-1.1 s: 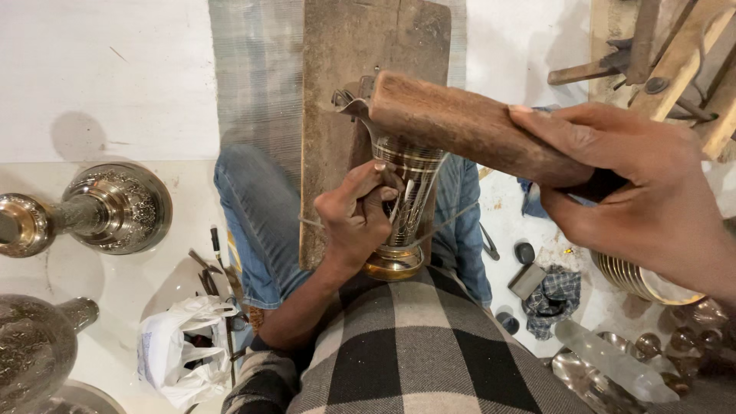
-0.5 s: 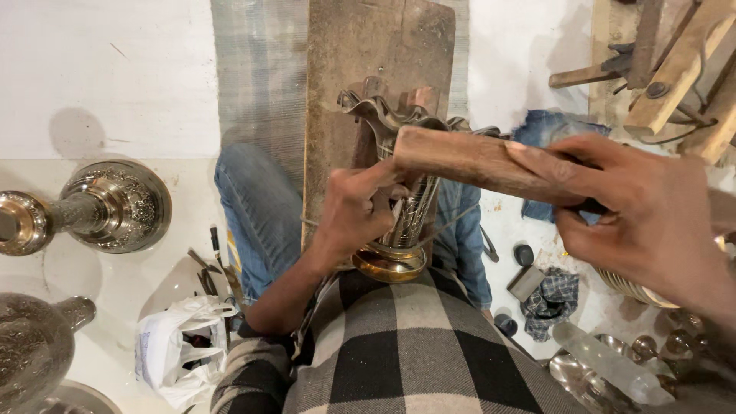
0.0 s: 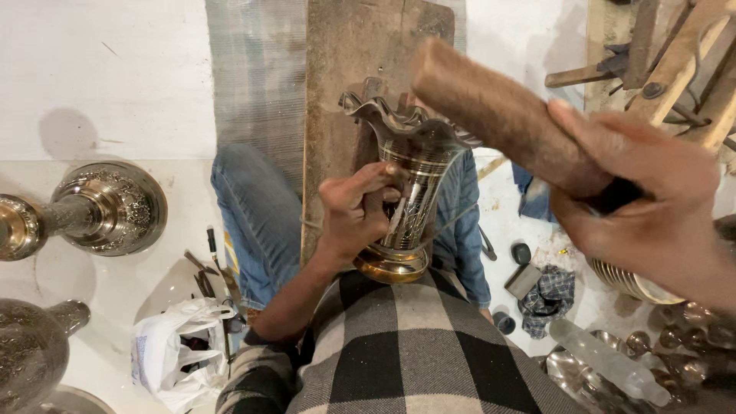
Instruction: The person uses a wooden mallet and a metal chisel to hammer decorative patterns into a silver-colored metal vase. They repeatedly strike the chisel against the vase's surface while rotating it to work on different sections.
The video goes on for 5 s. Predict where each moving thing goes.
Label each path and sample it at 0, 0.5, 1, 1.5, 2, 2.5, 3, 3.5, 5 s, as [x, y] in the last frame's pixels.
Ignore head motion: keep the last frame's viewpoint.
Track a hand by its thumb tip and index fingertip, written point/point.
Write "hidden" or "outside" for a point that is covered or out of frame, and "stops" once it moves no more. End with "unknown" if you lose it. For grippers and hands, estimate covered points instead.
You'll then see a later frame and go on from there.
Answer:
wooden mallet: [552, 149] [500, 128] [552, 115] [513, 205] [518, 144] [527, 206] [500, 205] [548, 170] [493, 243]
thin metal chisel: [393, 179] [383, 180] [355, 162] [388, 192] [388, 189] [370, 195] [413, 190] [411, 191] [313, 209]
left hand: [385, 176]/[400, 165] [379, 183]/[385, 161] [366, 171]/[356, 149] [382, 193]/[381, 162] [372, 195]/[388, 172] [377, 204]/[372, 186] [406, 189]/[414, 173] [391, 201]/[404, 177] [324, 215]/[309, 197]
right hand: [556, 191]/[538, 126] [524, 165]/[428, 113] [530, 153]/[560, 67] [499, 220]/[531, 173] [531, 168]/[442, 141] [501, 197]/[531, 173] [478, 232]/[493, 197] [569, 196]/[522, 159] [469, 239]/[469, 234]

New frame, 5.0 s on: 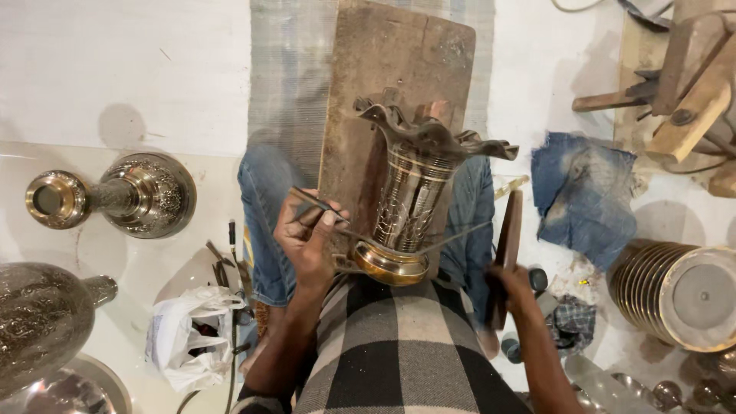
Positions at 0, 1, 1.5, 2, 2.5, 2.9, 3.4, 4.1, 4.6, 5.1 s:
wooden mallet: [504, 260] [469, 293] [473, 282] [516, 256] [513, 243] [531, 233] [572, 221] [544, 230] [553, 233] [537, 223]
thin metal chisel: [320, 205] [296, 240] [287, 232] [473, 172] [477, 180] [478, 180] [471, 179] [461, 189] [472, 183] [450, 183]
left hand: [329, 211]/[316, 193] [301, 249]/[302, 231] [296, 242]/[295, 221] [449, 181]/[479, 156] [434, 201]/[480, 166] [432, 195]/[482, 171] [431, 209]/[471, 169] [425, 201]/[460, 176] [423, 202]/[472, 173] [418, 204]/[454, 174]
right hand: [478, 253]/[480, 248] [453, 282]/[442, 279] [449, 275]/[452, 290] [492, 262]/[509, 257] [498, 255]/[524, 228] [524, 257]/[552, 220] [558, 246]/[581, 205] [553, 255]/[579, 209] [535, 263]/[570, 219] [549, 252]/[564, 211]

